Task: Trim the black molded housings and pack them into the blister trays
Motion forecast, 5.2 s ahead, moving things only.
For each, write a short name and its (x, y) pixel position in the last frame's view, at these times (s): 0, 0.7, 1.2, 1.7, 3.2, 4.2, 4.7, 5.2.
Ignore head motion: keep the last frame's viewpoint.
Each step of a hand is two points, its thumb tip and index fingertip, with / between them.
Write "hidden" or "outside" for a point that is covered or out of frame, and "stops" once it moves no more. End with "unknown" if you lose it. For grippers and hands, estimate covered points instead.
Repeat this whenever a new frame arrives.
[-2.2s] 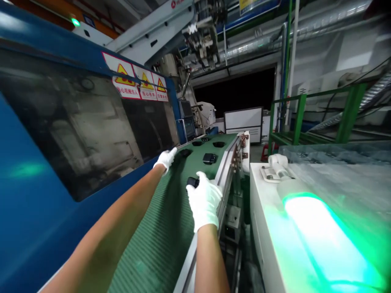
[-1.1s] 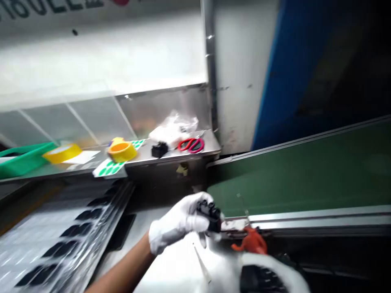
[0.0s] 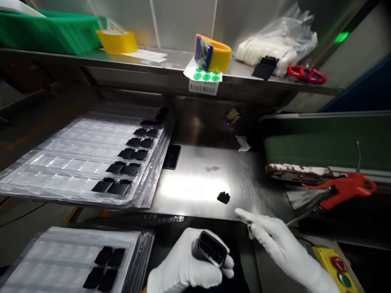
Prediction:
black molded housing: (211, 247) (239, 283) (237, 289) (221, 284) (222, 272) (217, 194) (220, 191) (220, 191)
slim metal trimming knife: (250, 221) (285, 251) (283, 236) (267, 229) (258, 274) (248, 182) stops
left hand: (216, 290)/(230, 264) outside outside outside outside/(240, 273) (214, 191)/(220, 199) unknown
right hand: (250, 226)/(236, 214) (275, 266)/(252, 255) (288, 254)/(269, 267) (256, 238)/(245, 211) (245, 271)/(235, 254) (228, 197)/(229, 189) outside outside

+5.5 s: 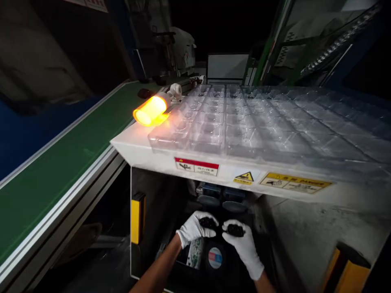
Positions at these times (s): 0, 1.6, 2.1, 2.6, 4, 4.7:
black molded housing: hidden hidden hidden hidden (172, 280) (204, 223)
black molded housing: hidden hidden hidden hidden (231, 255) (234, 231)
black molded housing: (235, 230) hidden hidden outside stops

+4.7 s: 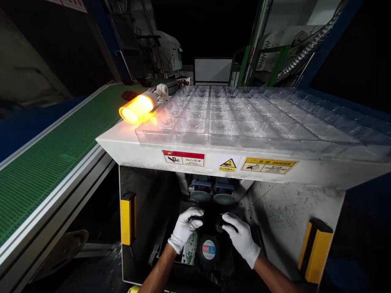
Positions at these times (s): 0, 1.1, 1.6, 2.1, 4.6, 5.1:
left hand: (202, 221)/(201, 216) outside unknown
right hand: (225, 226)/(222, 220) (176, 260)/(171, 259) unknown

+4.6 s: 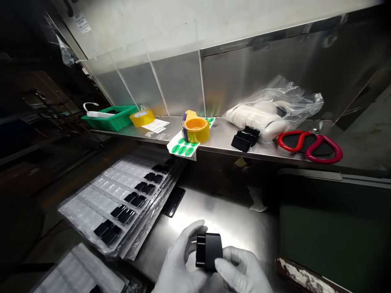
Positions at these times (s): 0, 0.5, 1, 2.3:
black molded housing: (209, 251) (193, 276) outside outside
left hand: (214, 269)/(206, 229) outside/(188, 264) outside outside

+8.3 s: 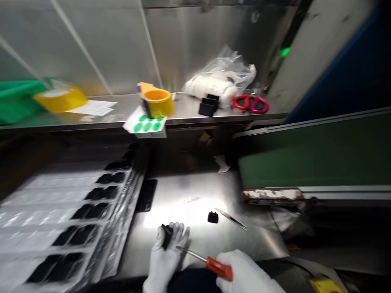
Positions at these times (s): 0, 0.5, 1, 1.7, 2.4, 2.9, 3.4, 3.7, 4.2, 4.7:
black molded housing: (167, 235) (187, 240) (221, 248) (201, 262) (192, 256) (189, 259) (188, 262) (191, 259) (196, 246) (213, 264)
orange air blow gun: hidden (328, 201) (316, 214) stops

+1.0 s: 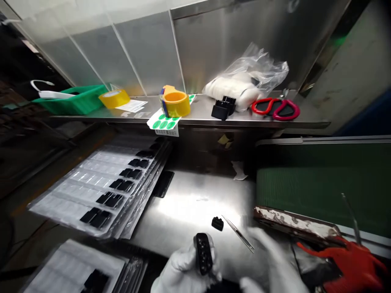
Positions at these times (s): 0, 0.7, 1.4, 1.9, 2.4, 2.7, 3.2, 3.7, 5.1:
black molded housing: (203, 252) (184, 257) (178, 247) (175, 249) (174, 251) (177, 250) (185, 240) (193, 263) (89, 232)
left hand: (198, 252)/(210, 250) (193, 259)/(192, 253) (185, 264)/(186, 232) (178, 272)/(181, 224) (175, 273)/(181, 237) (181, 266)/(185, 238) (184, 258)/(189, 227) (188, 256)/(197, 266) (95, 235)/(100, 229)

